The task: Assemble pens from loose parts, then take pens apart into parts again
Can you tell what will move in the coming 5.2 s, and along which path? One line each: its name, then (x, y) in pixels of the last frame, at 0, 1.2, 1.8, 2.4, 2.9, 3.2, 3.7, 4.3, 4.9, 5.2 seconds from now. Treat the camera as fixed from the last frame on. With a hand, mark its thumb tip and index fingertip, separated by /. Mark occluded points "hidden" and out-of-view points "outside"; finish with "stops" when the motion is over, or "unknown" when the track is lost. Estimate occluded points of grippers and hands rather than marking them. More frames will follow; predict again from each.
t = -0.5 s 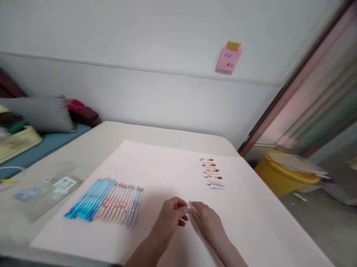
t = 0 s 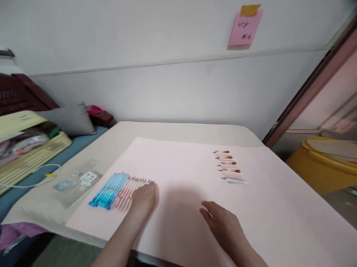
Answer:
pale blue-white pen: hidden (190, 203) (189, 201) (190, 199) (190, 200) (189, 200) (189, 200) (184, 198) stops
left hand: (154, 193)/(157, 191) (188, 190)/(189, 193) (188, 192)/(185, 193) (188, 193)/(187, 190) (187, 192)/(186, 188) (187, 191)/(186, 190) (189, 194)/(187, 192) (179, 184)/(178, 187) (170, 179)/(168, 181) (171, 179)/(169, 181)
right hand: (204, 209)/(200, 207) (192, 206)/(191, 214) (192, 207)/(192, 216) (193, 207)/(192, 215) (193, 208)/(193, 216) (193, 208)/(193, 216) (194, 208)/(193, 216) (192, 210)/(192, 218) (196, 209)/(195, 218) (195, 208)/(193, 214)

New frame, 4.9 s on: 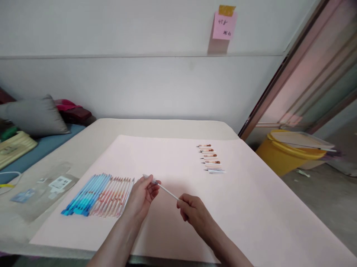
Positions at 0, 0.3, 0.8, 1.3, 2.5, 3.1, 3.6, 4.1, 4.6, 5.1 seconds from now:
pale blue-white pen: (167, 191) (168, 192) (172, 194) (176, 187) (172, 193) (178, 199) (183, 202) (181, 201) (175, 194) (174, 194)
left hand: (154, 176)/(152, 178) (155, 176)/(153, 178) (154, 176)/(154, 178) (165, 183)/(166, 187) (174, 191)/(172, 194) (181, 197)/(180, 199) (185, 199)/(186, 200) (183, 199)/(183, 200) (177, 194)/(179, 194) (178, 194)/(178, 193)
right hand: (179, 202)/(179, 211) (179, 201)/(176, 207) (181, 202)/(181, 210) (184, 195)/(182, 203) (181, 200)/(180, 211) (186, 195)/(185, 191) (182, 194)/(184, 196) (180, 195)/(183, 200) (179, 199)/(175, 192) (179, 202)/(176, 192)

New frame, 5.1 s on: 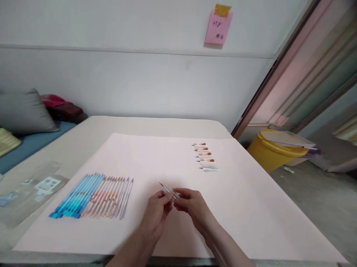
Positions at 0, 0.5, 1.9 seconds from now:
pale blue-white pen: (170, 192) (177, 190) (214, 177)
left hand: (174, 192)/(174, 192) (168, 187)/(166, 188) (168, 187)/(166, 184)
right hand: (175, 201)/(171, 191) (183, 198)/(179, 187) (224, 180)/(217, 173)

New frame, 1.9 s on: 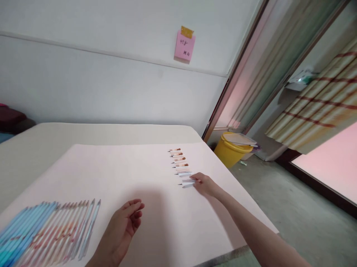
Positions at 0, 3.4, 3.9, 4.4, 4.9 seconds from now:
pale blue-white pen: (90, 229) hidden (125, 212) (126, 208) (139, 215)
left hand: (141, 204)/(139, 201) (105, 212)/(111, 204) (124, 210)/(124, 194) (127, 201)/(127, 192) (133, 201)/(139, 196)

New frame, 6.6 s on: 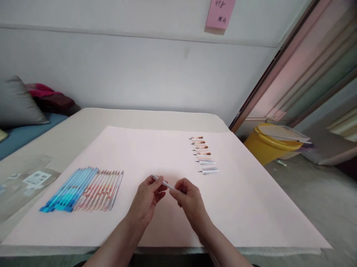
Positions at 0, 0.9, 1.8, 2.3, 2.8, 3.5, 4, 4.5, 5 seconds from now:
pale blue-white pen: (167, 185) (165, 184) (165, 186) (165, 185) (161, 183) (158, 181) (163, 182) (164, 179) (176, 174)
left hand: (163, 176)/(161, 180) (159, 175)/(159, 179) (159, 175)/(158, 178) (158, 175)/(158, 178) (154, 172)/(154, 176) (154, 173)/(154, 176) (158, 175)/(159, 177) (154, 174)/(153, 176) (153, 174)/(152, 175)
right hand: (172, 188)/(176, 192) (174, 185)/(174, 190) (173, 184)/(172, 193) (173, 186)/(174, 188) (172, 189)/(171, 190) (176, 183)/(181, 187) (174, 190)/(173, 192) (180, 184)/(180, 186) (193, 176)/(193, 177)

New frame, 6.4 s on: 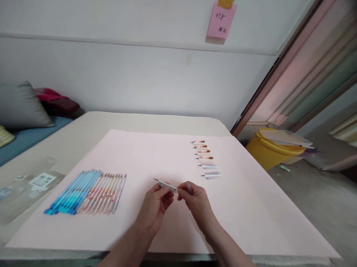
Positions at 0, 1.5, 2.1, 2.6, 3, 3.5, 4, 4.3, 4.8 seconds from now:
pale blue-white pen: (167, 185) (173, 193) (172, 190) (177, 194) (178, 189) (178, 188) (185, 189) (212, 185) (216, 185)
left hand: (170, 185)/(169, 186) (177, 193)/(179, 193) (175, 190)/(176, 189) (172, 187)/(171, 188) (173, 186)/(171, 187) (175, 187)/(170, 185) (182, 189)/(177, 185) (181, 192)/(175, 185) (181, 191)/(176, 185)
right hand: (179, 190)/(178, 193) (180, 195)/(177, 201) (176, 193)/(174, 188) (180, 195)/(177, 186) (181, 190)/(183, 183) (182, 190)/(183, 181) (190, 188)/(189, 181) (218, 184)/(218, 180) (224, 183)/(221, 181)

